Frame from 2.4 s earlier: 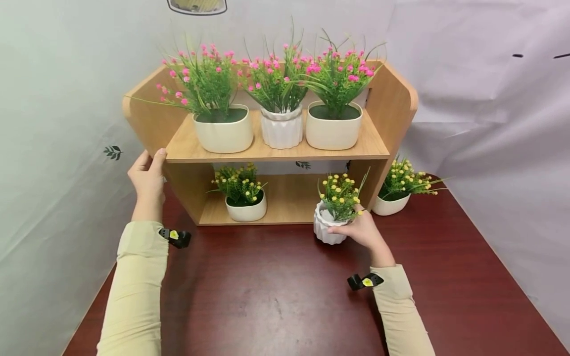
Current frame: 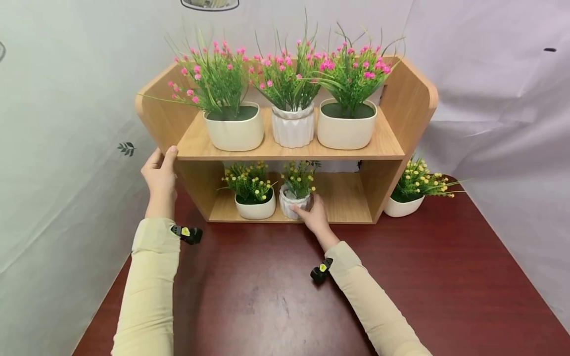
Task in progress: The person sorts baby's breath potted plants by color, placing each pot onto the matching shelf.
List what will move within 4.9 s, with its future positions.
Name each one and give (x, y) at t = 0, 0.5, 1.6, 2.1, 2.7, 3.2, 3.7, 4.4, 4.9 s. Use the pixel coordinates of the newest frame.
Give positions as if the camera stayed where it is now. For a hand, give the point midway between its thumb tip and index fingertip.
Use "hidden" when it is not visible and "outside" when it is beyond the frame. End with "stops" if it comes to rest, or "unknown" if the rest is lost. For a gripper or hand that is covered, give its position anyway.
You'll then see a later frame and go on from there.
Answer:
yellow flowers in cream oval pot: (408, 193) (408, 193) (408, 193) (408, 193) (408, 195) (409, 198) (407, 199) (409, 208) (418, 217)
right hand: (299, 199) (309, 200) (396, 217) (420, 206) (414, 200) (410, 205) (404, 208) (414, 217) (424, 221)

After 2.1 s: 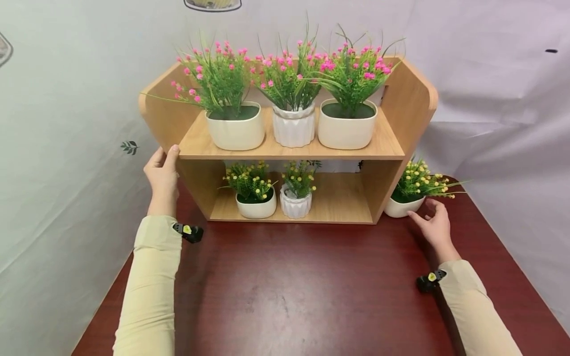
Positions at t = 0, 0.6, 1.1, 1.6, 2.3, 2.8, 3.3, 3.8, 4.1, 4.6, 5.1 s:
yellow flowers in cream oval pot: (409, 193) (408, 194) (407, 197) (407, 198) (411, 206) (419, 213) (417, 220) (400, 225) (379, 227) (354, 214) (342, 204)
right hand: (421, 206) (415, 201) (410, 205) (404, 208) (414, 218) (424, 222) (424, 239) (400, 250) (381, 240) (359, 225) (347, 211)

